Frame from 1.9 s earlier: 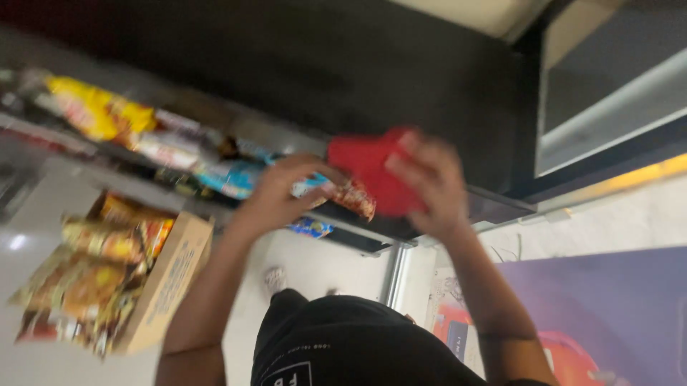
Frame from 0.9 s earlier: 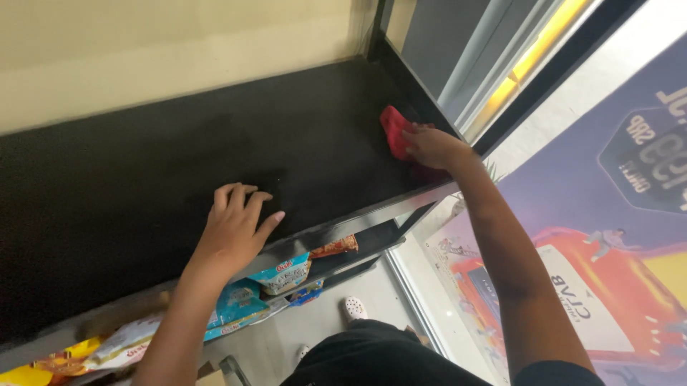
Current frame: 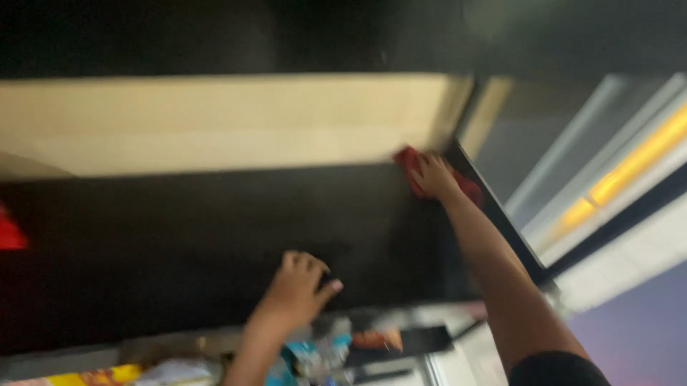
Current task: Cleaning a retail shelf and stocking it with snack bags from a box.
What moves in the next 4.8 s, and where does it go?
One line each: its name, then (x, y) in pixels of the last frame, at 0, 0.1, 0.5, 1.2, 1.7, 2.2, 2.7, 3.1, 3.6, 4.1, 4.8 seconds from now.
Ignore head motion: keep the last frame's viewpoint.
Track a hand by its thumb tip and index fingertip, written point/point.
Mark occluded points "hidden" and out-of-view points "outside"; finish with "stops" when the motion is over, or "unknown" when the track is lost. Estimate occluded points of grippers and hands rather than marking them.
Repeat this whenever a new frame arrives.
red cloth: (429, 176) (428, 173) (369, 210) (357, 284) (356, 276) (430, 197) (438, 184) (399, 288) (317, 184) (280, 240) (271, 249)
left hand: (335, 286)/(321, 273) (334, 283)/(318, 274) (332, 280)/(316, 271) (317, 270)/(310, 256) (318, 279)/(310, 269) (315, 281)/(307, 273) (315, 277)/(304, 268) (302, 275)/(295, 271) (209, 275)/(165, 271) (202, 274)/(173, 259) (214, 277)/(171, 251)
right hand: (412, 172)/(419, 154) (406, 167)/(419, 156) (358, 214)/(341, 205) (358, 305)/(336, 313) (373, 297)/(348, 285) (407, 216)/(407, 197) (430, 196)/(437, 178) (379, 294)/(378, 288) (309, 198)/(307, 178) (320, 232)/(298, 234) (298, 253)/(274, 248)

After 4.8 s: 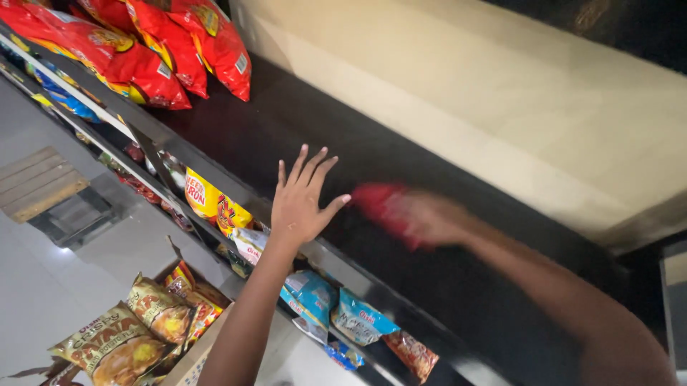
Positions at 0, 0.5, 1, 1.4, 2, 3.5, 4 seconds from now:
red cloth: (393, 212) (280, 174) (322, 139) (369, 123) (284, 147) (484, 185) (421, 295)
left hand: (350, 199)/(336, 159) (337, 189)/(337, 155) (334, 185)/(332, 156) (211, 132)/(203, 112) (236, 135)/(224, 112) (270, 198)/(273, 187) (342, 296)/(348, 288)
right hand: (412, 232)/(395, 213) (321, 202)/(313, 187) (321, 157)/(314, 158) (365, 141)/(368, 123) (295, 161)/(288, 156) (467, 194)/(483, 178) (434, 300)/(414, 294)

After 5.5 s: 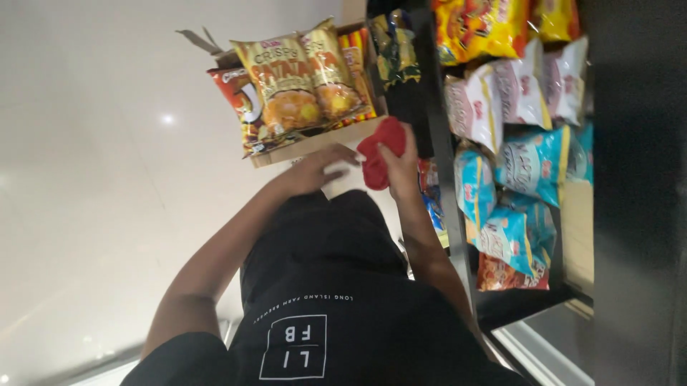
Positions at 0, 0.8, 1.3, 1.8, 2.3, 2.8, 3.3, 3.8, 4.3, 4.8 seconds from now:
red cloth: (382, 152) (350, 99) (263, 104) (182, 131) (106, 127) (88, 242) (91, 277) (157, 274) (204, 287) (219, 287)
gold Oishi Crispy Patata bag: (279, 86) (277, 88) (245, 89) (185, 139) (247, 160) (192, 238) (208, 249) (210, 253) (144, 284) (128, 306)
left hand: (342, 170)/(355, 160) (285, 92)/(256, 95) (233, 93)/(223, 104) (176, 138)/(164, 146) (215, 156)/(174, 155) (196, 242)/(150, 254) (173, 250)/(137, 266) (147, 278)/(166, 256) (115, 336)/(126, 305) (100, 366)/(119, 334)
right hand: (371, 144)/(396, 120) (337, 93)/(347, 65) (268, 136)/(242, 106) (193, 150)/(153, 128) (126, 156)/(66, 120) (112, 266)/(87, 255) (105, 300)/(69, 284) (178, 282)/(119, 295) (228, 288)/(193, 314) (254, 287)/(221, 311)

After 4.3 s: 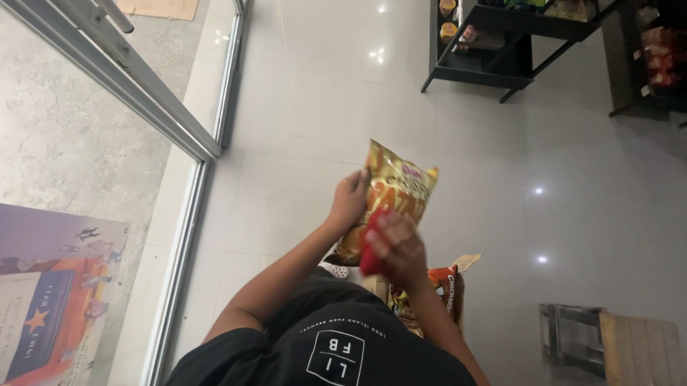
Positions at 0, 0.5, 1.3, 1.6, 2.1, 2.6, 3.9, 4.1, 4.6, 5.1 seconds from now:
red cloth: (378, 244) (367, 249) (426, 195) (422, 220) (466, 229) (467, 252) (362, 229) (348, 230) (282, 198) (305, 113)
gold Oishi Crispy Patata bag: (389, 204) (382, 191) (391, 230) (383, 232) (416, 261) (412, 233) (336, 212) (324, 226) (295, 156) (270, 194)
left hand: (369, 176)/(376, 185) (356, 160)/(363, 173) (403, 212)/(405, 209) (397, 222)/(400, 220) (428, 229)/(435, 228) (408, 189)/(413, 180) (331, 182)/(321, 172) (332, 192)/(326, 182) (277, 136)/(279, 134) (276, 167)/(278, 157)
right hand: (363, 254)/(365, 230) (350, 270)/(348, 242) (411, 204)/(429, 178) (399, 222)/(420, 208) (441, 226)/(456, 233) (446, 260)/(467, 220) (351, 261)/(357, 221) (333, 266)/(350, 210) (278, 226)/(274, 190) (288, 124)/(308, 98)

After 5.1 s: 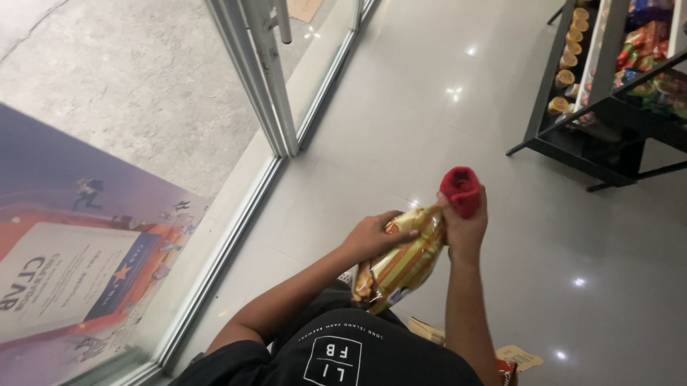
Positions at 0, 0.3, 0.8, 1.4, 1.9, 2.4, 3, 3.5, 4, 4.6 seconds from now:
red cloth: (460, 192) (440, 223) (564, 377) outside outside outside outside outside outside outside
gold Oishi Crispy Patata bag: (397, 257) (392, 283) (495, 367) outside outside outside outside outside outside outside
left hand: (422, 240)/(411, 221) (421, 257)/(410, 234) outside/(493, 326) outside/(525, 385) outside/(531, 350) outside outside outside outside outside
right hand: (437, 196)/(468, 179) (417, 249)/(452, 211) (526, 352)/(575, 370) outside (473, 385)/outside outside outside outside outside outside

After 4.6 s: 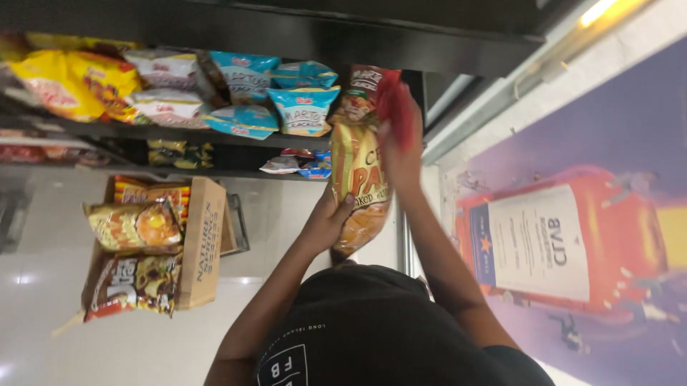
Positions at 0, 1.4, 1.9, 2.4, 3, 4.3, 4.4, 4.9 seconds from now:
red cloth: (395, 109) (396, 145) (441, 156) (565, 37) (525, 65) (163, 203) (173, 212) (151, 220)
gold Oishi Crispy Patata bag: (361, 188) (328, 209) (372, 170) outside outside hidden hidden hidden
left hand: (349, 198)/(346, 174) (338, 217)/(315, 186) (364, 181)/(340, 142) outside outside (185, 276)/(185, 280) (187, 273)/(187, 276) (192, 262)/(192, 267)
right hand: (376, 132)/(399, 98) (379, 142)/(395, 130) (422, 165)/(441, 137) (543, 41)/outside (514, 56)/(555, 42) (158, 212)/(153, 192) (161, 215)/(164, 203) (133, 232)/(139, 216)

